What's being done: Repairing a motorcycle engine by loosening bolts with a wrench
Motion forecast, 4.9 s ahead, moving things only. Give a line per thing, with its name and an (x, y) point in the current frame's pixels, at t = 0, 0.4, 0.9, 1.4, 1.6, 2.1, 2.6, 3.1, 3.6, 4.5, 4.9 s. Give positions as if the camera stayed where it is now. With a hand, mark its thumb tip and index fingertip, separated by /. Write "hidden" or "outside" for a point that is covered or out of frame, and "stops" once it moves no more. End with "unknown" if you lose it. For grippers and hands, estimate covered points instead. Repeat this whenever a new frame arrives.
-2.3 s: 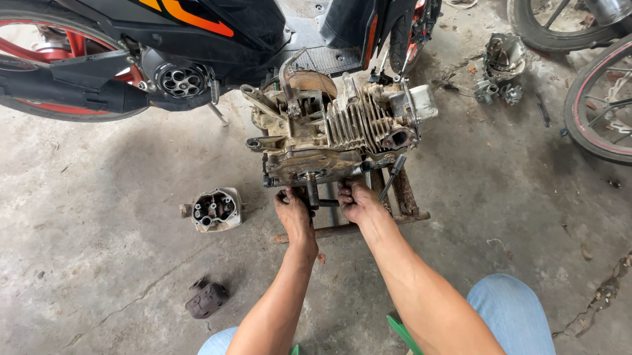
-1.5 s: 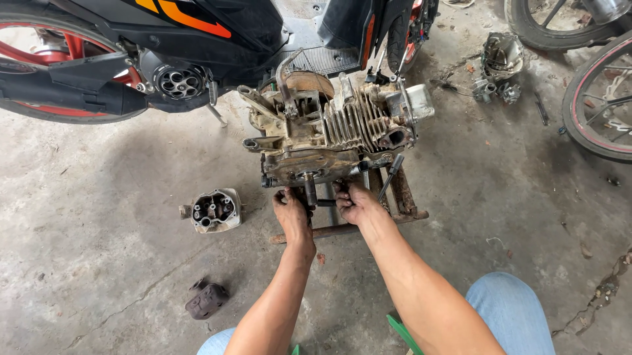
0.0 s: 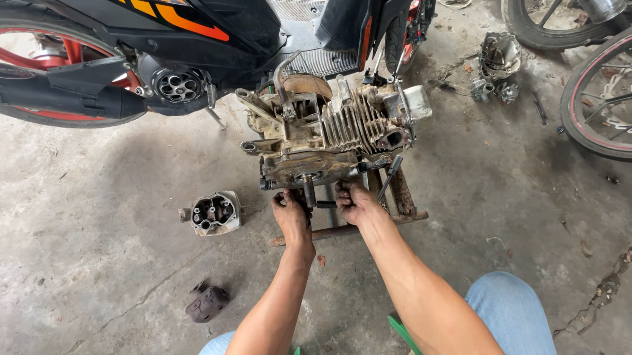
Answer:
left hand: (284, 189)/(288, 193) (285, 189)/(289, 192) (284, 189)/(288, 193) (284, 189)/(287, 193) (286, 188)/(289, 192) (286, 188)/(289, 193) (286, 190)/(290, 193) (287, 190)/(290, 193) (286, 190)/(289, 193) (287, 206)/(286, 197) (276, 214)/(279, 208)
right hand: (346, 185)/(342, 183) (346, 185)/(341, 184) (347, 183)/(343, 183) (347, 184)/(343, 184) (348, 185)/(341, 183) (346, 185)/(341, 184) (346, 184)/(343, 183) (349, 185)/(344, 184) (346, 187)/(344, 185) (363, 209)/(369, 204) (366, 215)/(370, 209)

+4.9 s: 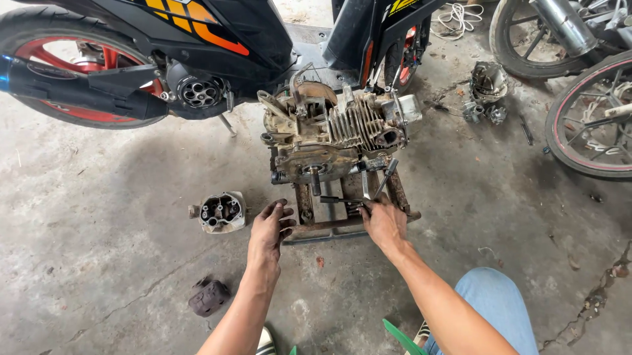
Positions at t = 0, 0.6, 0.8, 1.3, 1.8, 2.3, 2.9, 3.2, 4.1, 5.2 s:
left hand: (281, 205)/(283, 202) (286, 200)/(288, 198) (282, 198)/(281, 195) (272, 192)/(266, 178) (271, 191)/(265, 176) (269, 189)/(262, 177) stops
right hand: (361, 212)/(365, 207) (353, 205)/(357, 204) (324, 204)/(327, 210) (298, 194)/(294, 196) (297, 193)/(295, 193) (295, 190)/(292, 191) (293, 192)/(292, 197) (289, 189)/(290, 194) stops

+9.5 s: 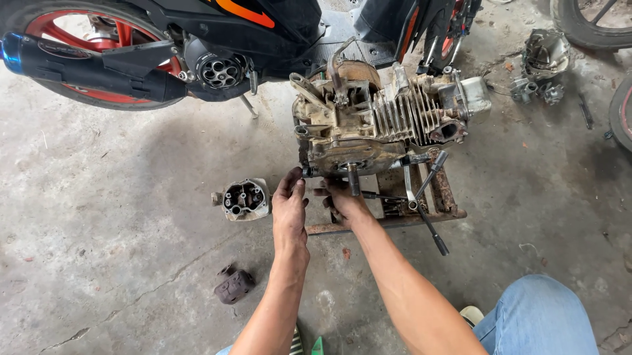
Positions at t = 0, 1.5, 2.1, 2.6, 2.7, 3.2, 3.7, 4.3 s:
left hand: (301, 182)/(297, 170) (302, 182)/(296, 169) (303, 181)/(298, 170) (310, 182)/(302, 169) (311, 181)/(302, 168) (310, 176)/(299, 164) (310, 145)/(289, 141) (321, 142)/(298, 139)
right hand: (323, 180)/(325, 186) (322, 179)/(325, 182) (320, 187)/(327, 191) (405, 210)/(409, 204) (410, 202)/(414, 196) (399, 189)/(401, 187) (422, 127)/(425, 146) (391, 135)/(391, 153)

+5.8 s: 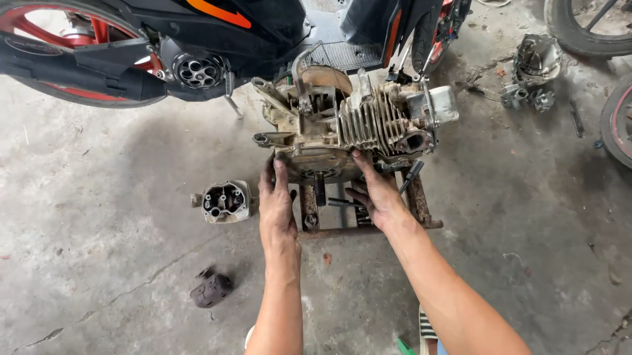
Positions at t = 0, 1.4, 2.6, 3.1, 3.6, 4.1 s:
left hand: (278, 162)/(272, 165) (279, 166)/(271, 164) (354, 118)/(336, 75) (360, 112)/(344, 80) (361, 109)/(339, 85) (354, 115)/(340, 91)
right hand: (350, 149)/(365, 165) (352, 158)/(374, 174) (359, 151)/(364, 172) (353, 150)/(352, 163) (352, 154)/(367, 176) (353, 156)/(362, 170)

